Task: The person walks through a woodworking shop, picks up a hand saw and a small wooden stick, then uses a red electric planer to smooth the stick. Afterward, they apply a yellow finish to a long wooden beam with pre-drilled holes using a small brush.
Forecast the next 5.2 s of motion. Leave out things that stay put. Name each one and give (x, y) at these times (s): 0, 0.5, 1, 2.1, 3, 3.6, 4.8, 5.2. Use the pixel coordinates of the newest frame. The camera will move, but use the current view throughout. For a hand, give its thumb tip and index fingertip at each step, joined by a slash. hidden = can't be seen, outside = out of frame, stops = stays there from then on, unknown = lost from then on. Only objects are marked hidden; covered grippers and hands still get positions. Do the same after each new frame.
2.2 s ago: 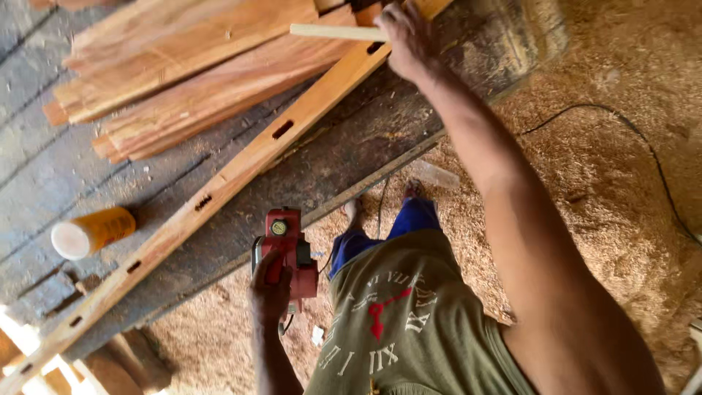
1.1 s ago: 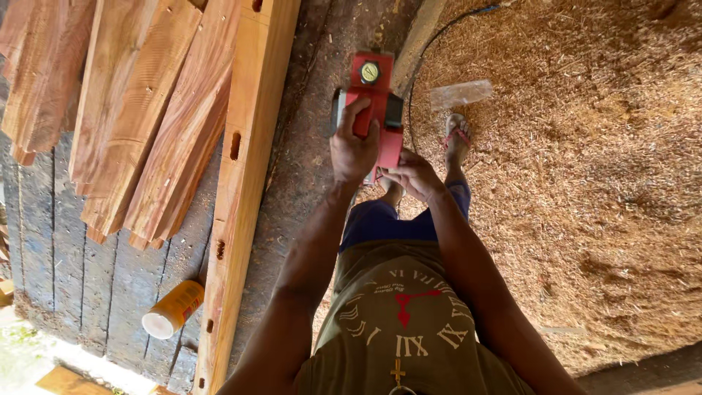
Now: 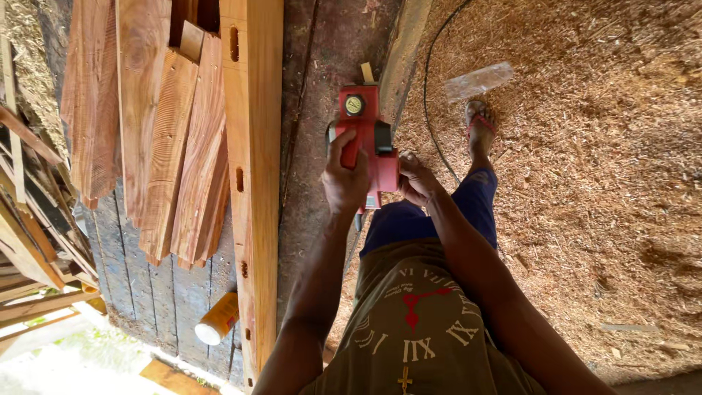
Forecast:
red electric planer: (363, 143) (357, 57) (364, 117) (356, 89) (339, 164) (365, 139) (364, 148) (356, 109)
thin wooden stick: (367, 74) (380, 148) hidden (389, 159) (378, 131) hidden hidden (384, 182)
left hand: (361, 147)/(350, 126) (343, 31)/(330, 8) (353, 114)/(343, 97) (341, 73)/(330, 47) (331, 168)/(322, 152) (362, 145)/(350, 128) (360, 158)/(349, 142) (347, 114)/(336, 95)
right hand: (378, 143)/(382, 142) (378, 146)/(363, 142) (378, 152)/(370, 145) (391, 154)/(372, 150) (383, 164)/(373, 157) (378, 171)/(367, 156) (377, 176)/(368, 163) (380, 172)/(365, 165)

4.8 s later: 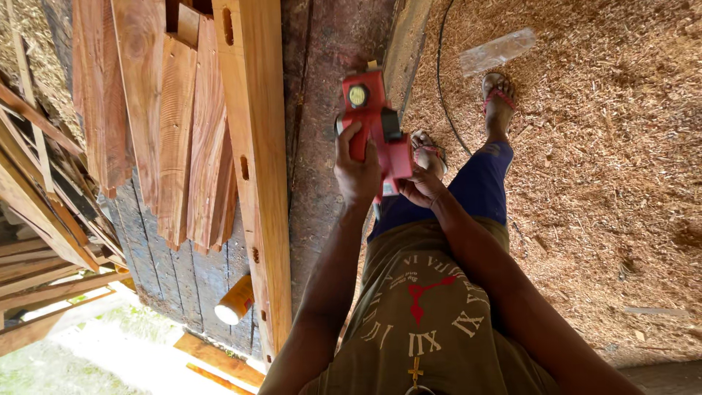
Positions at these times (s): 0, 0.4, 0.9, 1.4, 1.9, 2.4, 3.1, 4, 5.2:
red electric planer: (373, 129) (364, 89) (352, 95) (349, 155) (347, 153) (339, 146) (481, 130) outside (355, 164)
thin wooden stick: hidden (394, 164) (390, 107) (407, 87) (431, 114) (477, 124) (590, 184) (582, 256) (377, 129)
left hand: (370, 140)/(357, 123) (355, 94)/(343, 74) (337, 92)/(324, 72) (342, 150)/(332, 132) (345, 138)/(335, 118) (333, 121)/(324, 103) (501, 130)/(522, 85) outside (346, 173)/(323, 153)
right hand: (387, 159)/(378, 145) (390, 154)/(375, 148) (406, 146)/(394, 136) (432, 119)/(418, 112) (446, 129)/(434, 133) (484, 133)/(468, 147) (587, 214)/(550, 214) (563, 268)/(554, 263) (381, 146)/(375, 152)

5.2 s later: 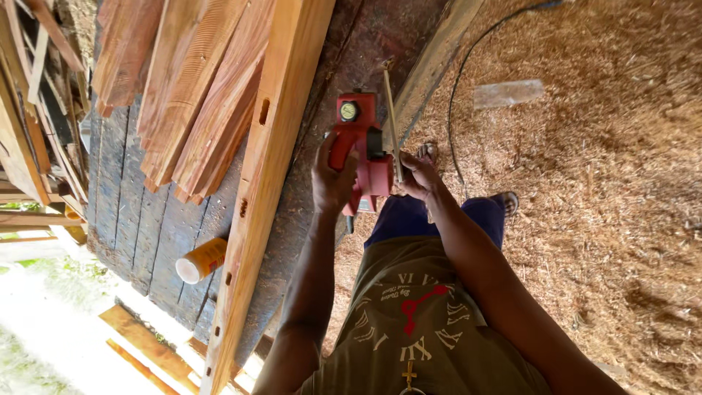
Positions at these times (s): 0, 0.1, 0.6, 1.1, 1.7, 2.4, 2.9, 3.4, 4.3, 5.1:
red electric planer: (362, 151) (370, 150) (380, 110) (371, 152) (363, 85) (361, 149) (374, 142) (365, 113) (340, 111) (441, 136)
thin wooden stick: (392, 123) (389, 110) (389, 174) (382, 86) (396, 156) (391, 129) (388, 154) (385, 178) (388, 132) (540, 253)
left hand: (352, 158)/(334, 134) (362, 154)/(344, 131) (377, 99)/(355, 74) (363, 154)/(349, 131) (354, 74)/(337, 48) (349, 158)/(336, 131) (366, 151)/(351, 127) (358, 112)/(344, 85) (332, 102)/(320, 75) (467, 154)/(473, 118)
right hand: (391, 140)/(385, 144) (386, 143)/(378, 147) (377, 144)/(365, 138) (376, 144)/(365, 143) (396, 147)/(386, 149) (392, 145)/(384, 149) (376, 156)/(368, 149) (380, 152)/(367, 149) (389, 152)/(383, 153) (531, 252)/(519, 254)

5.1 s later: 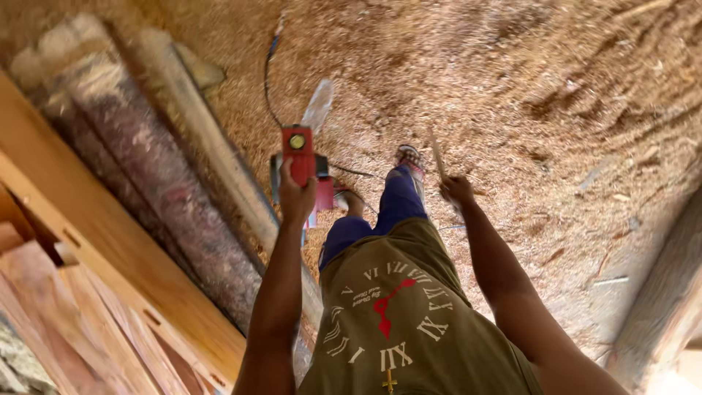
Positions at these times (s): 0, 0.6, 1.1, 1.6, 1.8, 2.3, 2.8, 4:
red electric planer: (302, 172) (486, 21) outside stops
thin wooden stick: (439, 160) (503, 226) (389, 136) (311, 272) (298, 349) outside outside outside
left hand: (312, 172)/(289, 151) (525, 10)/outside (399, 154)/(389, 161) (270, 324)/(273, 307) (296, 370)/(300, 345) (385, 394)/(382, 388) outside outside
right hand: (433, 167)/(431, 176) (494, 227)/(493, 235) (418, 142)/(419, 149) (321, 245)/(335, 245) (306, 336)/(322, 336) outside outside outside

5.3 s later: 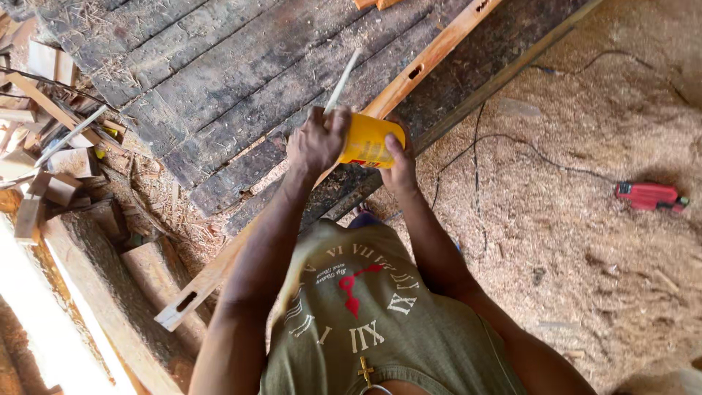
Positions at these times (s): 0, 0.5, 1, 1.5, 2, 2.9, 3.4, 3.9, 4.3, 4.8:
thin wooden stick: (341, 86) (365, 190) (348, 67) (356, 172) (211, 94) (241, 178) (295, 231) (274, 268) (258, 296) (252, 288)
yellow jar: (371, 142) (375, 172) (366, 121) (360, 155) (391, 126) (351, 162) (326, 188) (314, 225) (294, 242) (283, 246)
left hand: (351, 116)/(333, 114) (379, 204)/(388, 149) (367, 80)/(331, 75) (374, 188)/(370, 130) (247, 99)/(224, 102) (233, 213)/(231, 198) (281, 246)/(273, 240) (296, 254)/(294, 249) (255, 324)/(240, 322) (243, 328)/(241, 315)
right hand: (390, 117)/(379, 98) (383, 131)/(345, 140) (393, 86)/(370, 68) (362, 125)/(327, 124) (420, 110)/(367, 82) (367, 125)/(330, 127) (324, 150)/(295, 153) (308, 191)/(288, 192) (293, 211)/(269, 221) (287, 220)/(256, 229)

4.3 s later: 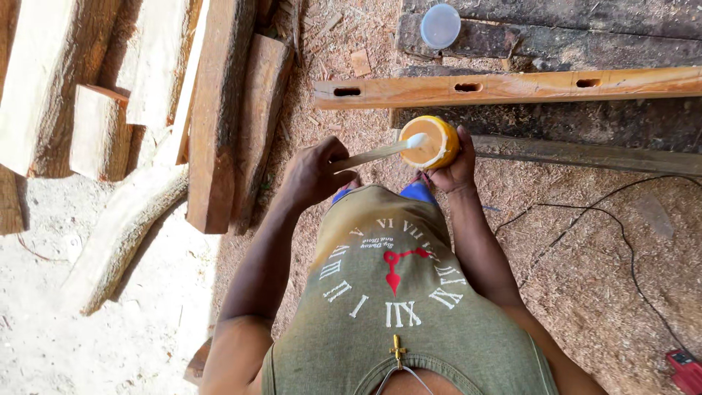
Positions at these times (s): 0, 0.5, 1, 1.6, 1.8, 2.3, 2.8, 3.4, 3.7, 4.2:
thin wooden stick: (373, 155) (376, 143) (318, 109) (281, 79) (286, 88) (312, 93) (290, 93) (301, 94) (310, 93) (296, 96)
yellow jar: (429, 143) (420, 137) (452, 148) (482, 179) (482, 184) (485, 184) (488, 178) (479, 180) (471, 185) (481, 179)
left hand: (351, 174)/(341, 161) (343, 167)/(346, 157) (288, 141)/(295, 129) (258, 74)/(273, 77) (270, 85)/(270, 91) (281, 86)/(287, 86) (250, 96)/(256, 101) (278, 101)/(277, 99) (292, 86)/(288, 92) (276, 100)/(277, 95)
right hand: (464, 114)/(431, 105) (455, 116)/(416, 102) (486, 137)/(451, 124) (507, 182)/(485, 161) (509, 185)/(487, 165) (512, 186)/(489, 165) (514, 182)/(491, 163) (507, 183)/(482, 165) (501, 189)/(478, 171) (513, 179)/(487, 161)

